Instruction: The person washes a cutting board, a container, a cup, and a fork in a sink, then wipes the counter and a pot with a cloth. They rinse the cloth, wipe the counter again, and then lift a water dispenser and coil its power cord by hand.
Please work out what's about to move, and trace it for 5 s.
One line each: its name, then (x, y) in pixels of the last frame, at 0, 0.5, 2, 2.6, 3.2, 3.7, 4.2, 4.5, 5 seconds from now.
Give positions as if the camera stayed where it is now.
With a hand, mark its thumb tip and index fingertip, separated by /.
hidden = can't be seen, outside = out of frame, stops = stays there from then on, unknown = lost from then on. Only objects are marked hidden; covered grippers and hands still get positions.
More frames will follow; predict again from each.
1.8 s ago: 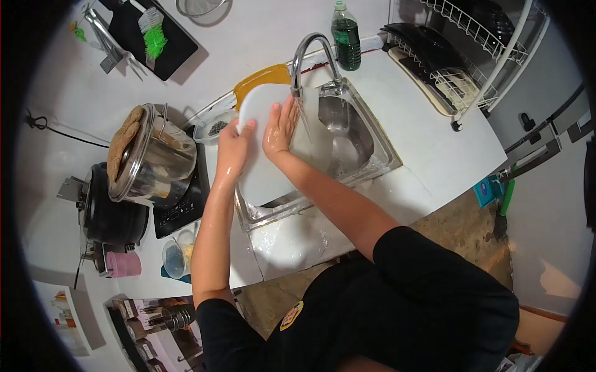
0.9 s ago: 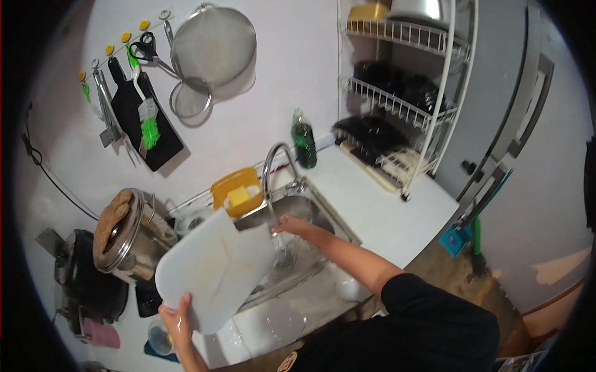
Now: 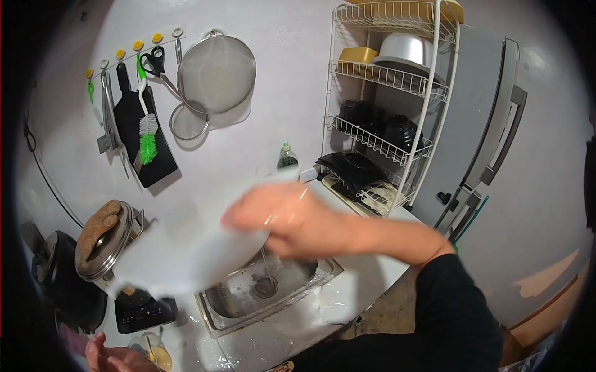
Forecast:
white plastic cutting board: (200, 237) hidden (374, 57) (382, 62) (364, 60) (350, 58) (383, 63) (384, 65) (355, 65)
left hand: (114, 354)/(86, 342) (161, 310)/(153, 299) (212, 302)/(209, 289) (217, 301)/(214, 288) unknown
right hand: (258, 228)/(237, 223) outside outside (385, 34)/(383, 18) unknown

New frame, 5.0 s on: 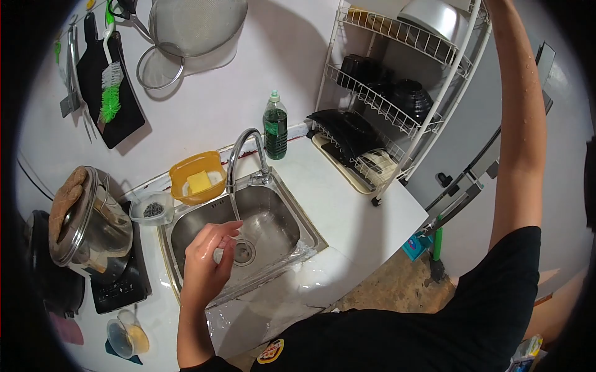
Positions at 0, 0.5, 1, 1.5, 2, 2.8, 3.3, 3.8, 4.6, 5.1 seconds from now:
white plastic cutting board: (382, 6) (389, 0) outside (380, 12) hidden hidden hidden hidden hidden hidden
clear round plastic container: (127, 336) (127, 336) (127, 336) (127, 336) (127, 336) (127, 336) (127, 336) (127, 336) (131, 335) (231, 231)
metal fork: (127, 328) (127, 328) (127, 328) (127, 328) (127, 328) (127, 328) (127, 328) (127, 327) (125, 327) (244, 246)

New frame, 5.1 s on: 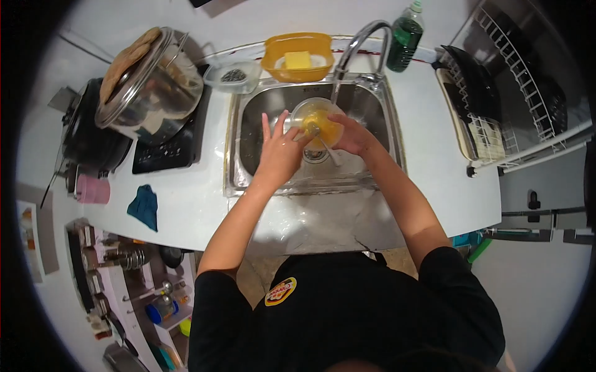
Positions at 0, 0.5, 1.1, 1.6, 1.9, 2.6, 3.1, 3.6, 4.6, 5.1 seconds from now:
clear round plastic container: (317, 123) (352, 129) (309, 122) (327, 117) (332, 116) (330, 127) (325, 119) (334, 123) (339, 123) (332, 125)
metal fork: (326, 146) (307, 97) (331, 164) stops
yellow and green sponge: (297, 60) (297, 60) (305, 59) (320, 69) (333, 118) (341, 127) (337, 123) (342, 121) (341, 130) (337, 123)
yellow plastic soap tub: (297, 58) (297, 58) (297, 58) (299, 51) (281, 102) (283, 148) stops
left hand: (301, 150)/(313, 136) (314, 102)/(308, 107) (306, 57)/(299, 53) (325, 65)/(316, 66) (334, 101)/(337, 106) (340, 140)/(336, 139) (340, 125)/(335, 126) (349, 117)/(343, 119) (339, 122)/(346, 125) (341, 135)/(338, 136)
right hand: (334, 111)/(322, 109) (360, 117)/(360, 122) (315, 114)/(324, 110) (336, 112)/(340, 108) (346, 111)/(347, 112) (345, 115)/(337, 115) (341, 101)/(336, 106) (369, 94)/(345, 99) (355, 116)/(355, 125) (354, 117)/(344, 122)

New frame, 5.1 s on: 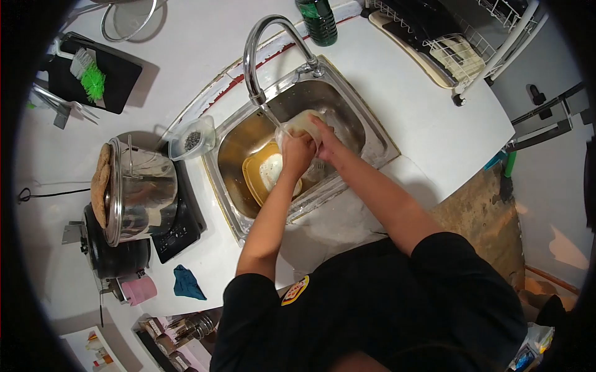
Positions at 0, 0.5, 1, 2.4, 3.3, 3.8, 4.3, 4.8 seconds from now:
clear round plastic container: (300, 132) (302, 145) (299, 136) (306, 136) (293, 139) (300, 135) (278, 132) (299, 137)
yellow and green sponge: (303, 128) (314, 152) (307, 132) (295, 136) (309, 146) (297, 140) (290, 136) (278, 134)
left hand: (310, 138)/(309, 141) (316, 144)/(315, 145) (312, 135)/(311, 135) (295, 119)/(294, 125) (302, 145)/(300, 144) (290, 124)/(298, 127) (295, 145)/(296, 136) (295, 127)/(293, 127)
right hand: (312, 115)/(309, 122) (311, 116)/(299, 128) (317, 115)/(306, 124) (302, 144)/(318, 137) (312, 119)/(298, 131) (318, 119)/(299, 127) (293, 105)/(292, 94) (287, 102)/(279, 117)

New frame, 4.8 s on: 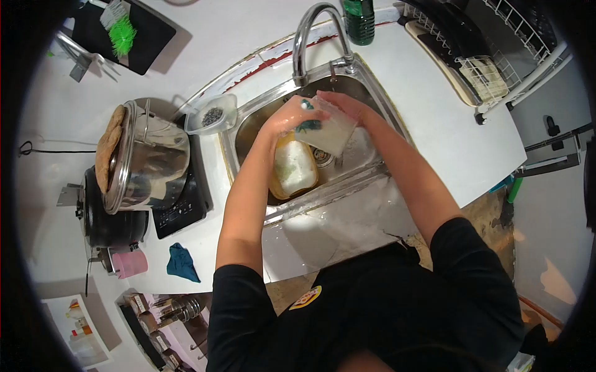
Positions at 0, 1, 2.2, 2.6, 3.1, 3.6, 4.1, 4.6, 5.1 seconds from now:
clear round plastic container: (328, 128) (335, 118) (342, 115) (336, 93) (326, 102) (342, 95) (330, 114) (332, 105) (331, 107)
yellow and green sponge: (308, 121) (289, 170) (320, 109) (304, 111) (331, 120) (356, 130) hidden hidden hidden
left hand: (327, 117)/(324, 117) (294, 161)/(291, 159) (309, 98)/(308, 99) (297, 105)/(303, 110) (342, 111)/(336, 100) (352, 121)/(348, 119) (345, 130)/(341, 129) (344, 109)/(340, 108) (345, 118)/(341, 111)
right hand: (320, 92)/(310, 106) (347, 123)/(340, 122) (330, 99)/(332, 105) (349, 90)/(340, 91) (334, 95)/(323, 99) (345, 90)/(337, 92) (337, 103)/(328, 108) (342, 97)/(327, 99) (341, 102)/(334, 103)

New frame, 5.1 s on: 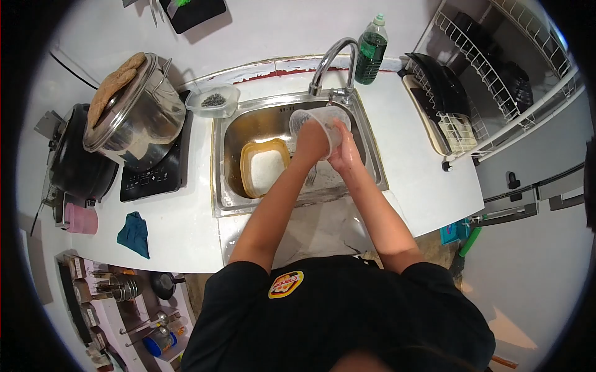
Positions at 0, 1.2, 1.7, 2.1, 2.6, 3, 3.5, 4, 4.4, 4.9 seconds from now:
clear round plastic container: (319, 128) (311, 141) (302, 147) (308, 150) (341, 109) (412, 124) (425, 140) stops
metal fork: (312, 174) (312, 174) (312, 174) (312, 174) (312, 174) (312, 174) (318, 170) (311, 131) (301, 162) (315, 153)
yellow and green sponge: hidden (271, 172) (307, 130) (306, 127) (302, 146) (267, 167) (266, 170) (299, 139) (285, 139) (277, 166)
left hand: (335, 135)/(332, 130) (275, 179)/(269, 176) (305, 136)/(301, 133) (302, 132)/(298, 131) (296, 142)/(296, 147) (277, 186)/(275, 166) (273, 183)/(272, 168) (294, 134)/(303, 133) (284, 139)/(285, 145) (278, 180)/(271, 175)
right hand: (337, 120)/(328, 121) (330, 137)/(323, 138) (312, 145)/(307, 142) (319, 145)/(315, 149) (350, 116)/(349, 119) (385, 120)/(390, 112) (322, 158)/(319, 156) (315, 142)/(313, 142) (295, 161)/(297, 170) (313, 157)/(306, 159)

